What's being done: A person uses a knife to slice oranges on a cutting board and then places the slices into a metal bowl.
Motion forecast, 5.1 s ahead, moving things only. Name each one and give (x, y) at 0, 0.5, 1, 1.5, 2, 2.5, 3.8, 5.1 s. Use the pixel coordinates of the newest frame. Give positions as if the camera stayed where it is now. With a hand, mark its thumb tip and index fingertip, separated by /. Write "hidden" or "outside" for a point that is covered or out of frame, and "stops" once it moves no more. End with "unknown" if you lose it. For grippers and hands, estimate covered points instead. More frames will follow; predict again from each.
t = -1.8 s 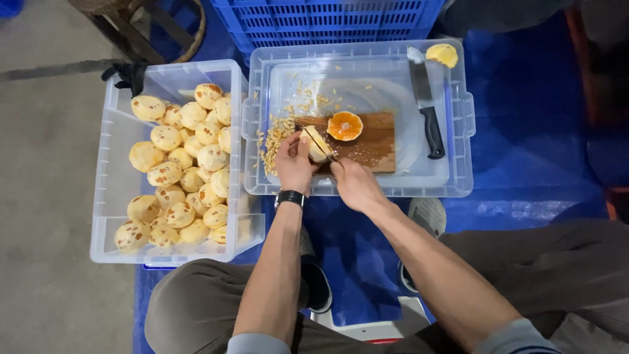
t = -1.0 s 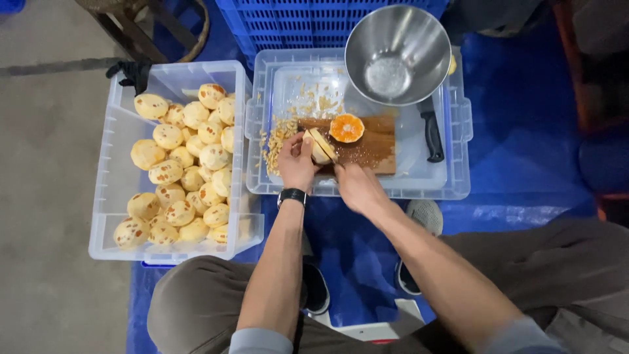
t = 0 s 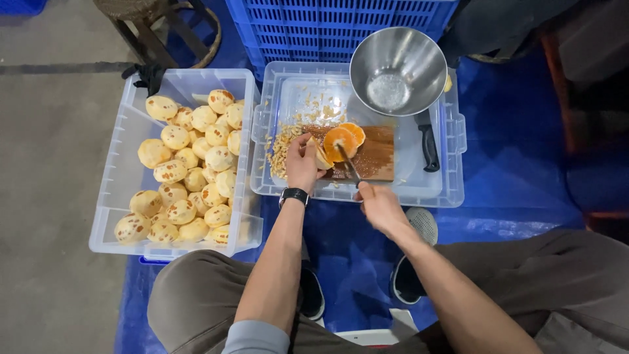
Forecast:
black-handled knife: (353, 171) (329, 160) (321, 157) (331, 176) (354, 175) (321, 172) (328, 190) (341, 175)
peeled orange, cut down to an end piece: (317, 154) (307, 154) (303, 156) (302, 157) (293, 153) (278, 147) (291, 151) (322, 153)
round orange slice with seedy center: (339, 144) (335, 151) (335, 151) (335, 151) (350, 145) stops
left hand: (311, 143)/(310, 136) (313, 156)/(297, 140) (307, 156)/(292, 143) (304, 157)/(289, 143) (294, 154)/(280, 142) (281, 149)/(264, 136) (292, 152)/(281, 137) (325, 155)/(314, 140)
right hand: (364, 182)/(357, 204) (336, 168)/(336, 185) (328, 167)/(328, 182) (335, 184)/(340, 199) (361, 185)/(362, 196) (321, 184)/(327, 195) (327, 197)/(329, 213) (348, 180)/(346, 203)

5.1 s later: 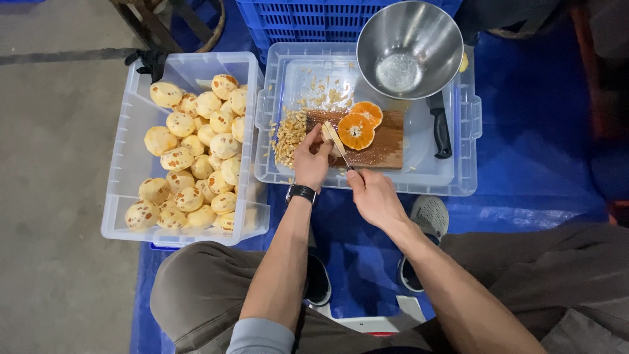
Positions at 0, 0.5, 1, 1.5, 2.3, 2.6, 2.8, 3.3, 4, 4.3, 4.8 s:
black-handled knife: (346, 162) (340, 151) (342, 158) (341, 159) (347, 179) (363, 162) (367, 159) (396, 151) (393, 146) (346, 138) (315, 150)
peeled orange, cut down to an end piece: (327, 139) (328, 137) (328, 138) (328, 139) (321, 139) (320, 148) (309, 147) (376, 80) (416, 69) stops
small orange end slice: (368, 114) (368, 114) (368, 114) (368, 114) (368, 114) (368, 114) (368, 114) (368, 114) (347, 102) (307, 116) (285, 135)
round orange slice: hidden hidden hidden hidden (333, 140) (348, 136) stops
left hand: (330, 141)/(319, 126) (327, 143)/(318, 127) (326, 141)/(317, 128) (328, 142)/(317, 128) (323, 140)/(314, 129) (314, 149)/(303, 134) (306, 151)/(297, 138) (352, 93)/(337, 79) (345, 102)/(341, 91) (305, 111)/(299, 105) (282, 134)/(277, 127)
right hand: (353, 168)/(351, 191) (339, 157)/(341, 177) (347, 163)/(345, 185) (344, 163)/(341, 176) (351, 190)/(352, 207) (366, 177)/(364, 195) (373, 175)/(371, 196) (400, 168)/(394, 190) (403, 160)/(391, 175) (361, 149)/(360, 168) (329, 154)/(334, 173)

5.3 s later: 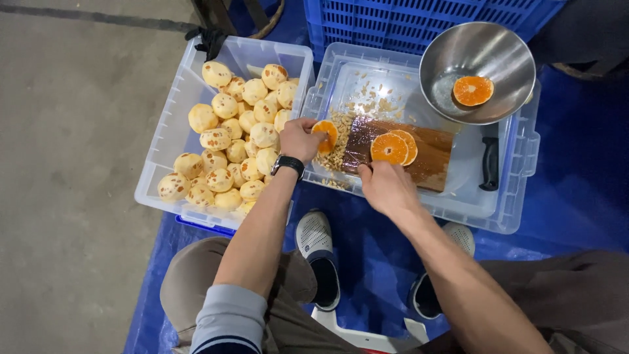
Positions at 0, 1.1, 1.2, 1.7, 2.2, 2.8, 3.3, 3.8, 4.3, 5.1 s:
black-handled knife: (358, 159) (441, 153) (441, 155) (410, 165) (397, 171) (388, 131) (369, 107) (373, 97) (367, 91) (365, 94)
small orange end slice: (324, 136) (464, 78) stops
round orange slice: (388, 150) (388, 150) (394, 152) (365, 132) (340, 134) (334, 124) (322, 103) (319, 86) (319, 92) (317, 93)
left hand: (324, 134)/(318, 125) (395, 147)/(387, 118) (396, 173)/(392, 137) (366, 126)/(362, 123) (346, 137)/(340, 121) (340, 127)/(328, 110) (322, 107)/(320, 86) (322, 91)/(316, 71) (325, 92)/(319, 81) (321, 88)/(317, 85)
right hand: (361, 166)/(367, 177) (441, 167)/(433, 195) (441, 170)/(435, 198) (415, 183)/(413, 209) (398, 189)/(395, 197) (408, 133)/(399, 138) (390, 108)/(384, 112) (398, 97)/(390, 103) (384, 96)/(377, 99) (387, 95)/(381, 97)

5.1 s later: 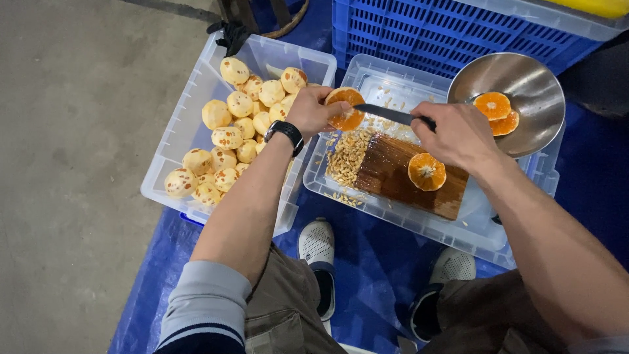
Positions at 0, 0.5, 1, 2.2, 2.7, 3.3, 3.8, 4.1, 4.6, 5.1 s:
black-handled knife: (396, 116) (394, 117) (393, 117) (398, 119) (401, 109) (395, 115) (394, 113) (400, 105) (399, 116) (403, 104)
round orange slice: (345, 108) (346, 114) (344, 108) (339, 101) (339, 102) (345, 100) stops
left hand: (349, 103)/(344, 99) (351, 108)/(348, 104) (346, 102)/(344, 97) (345, 101)/(334, 92) (345, 101)/(337, 86) (350, 98)/(341, 81) (348, 94)/(339, 79) stops

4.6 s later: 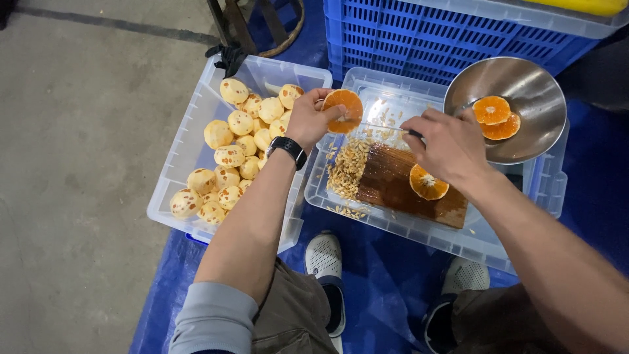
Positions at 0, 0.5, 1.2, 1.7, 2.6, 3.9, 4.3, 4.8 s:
black-handled knife: (395, 128) (398, 115) (401, 121) (402, 114) (402, 122) (393, 131) (397, 123) (398, 124)
right hand: (409, 136)/(405, 129) (417, 128)/(411, 122) (417, 129)/(412, 122) (421, 124)/(414, 117) (415, 130)/(411, 124) (414, 141)/(408, 137) (419, 134)/(413, 128) (421, 134)/(415, 130)

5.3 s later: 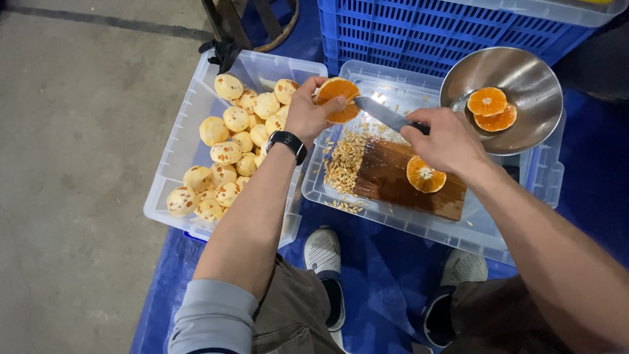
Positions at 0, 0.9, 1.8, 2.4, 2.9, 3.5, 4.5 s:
left hand: (345, 99)/(335, 84) (349, 96)/(335, 85) (340, 92)/(322, 85) (350, 97)/(335, 85) (351, 97)/(333, 85) (340, 93)/(324, 87) (354, 90)/(336, 84)
right hand: (409, 127)/(403, 121) (401, 136)/(391, 138) (403, 132)/(398, 130) (405, 135)/(400, 128) (402, 137)/(391, 136) (403, 134)/(397, 128) (397, 139)/(391, 149)

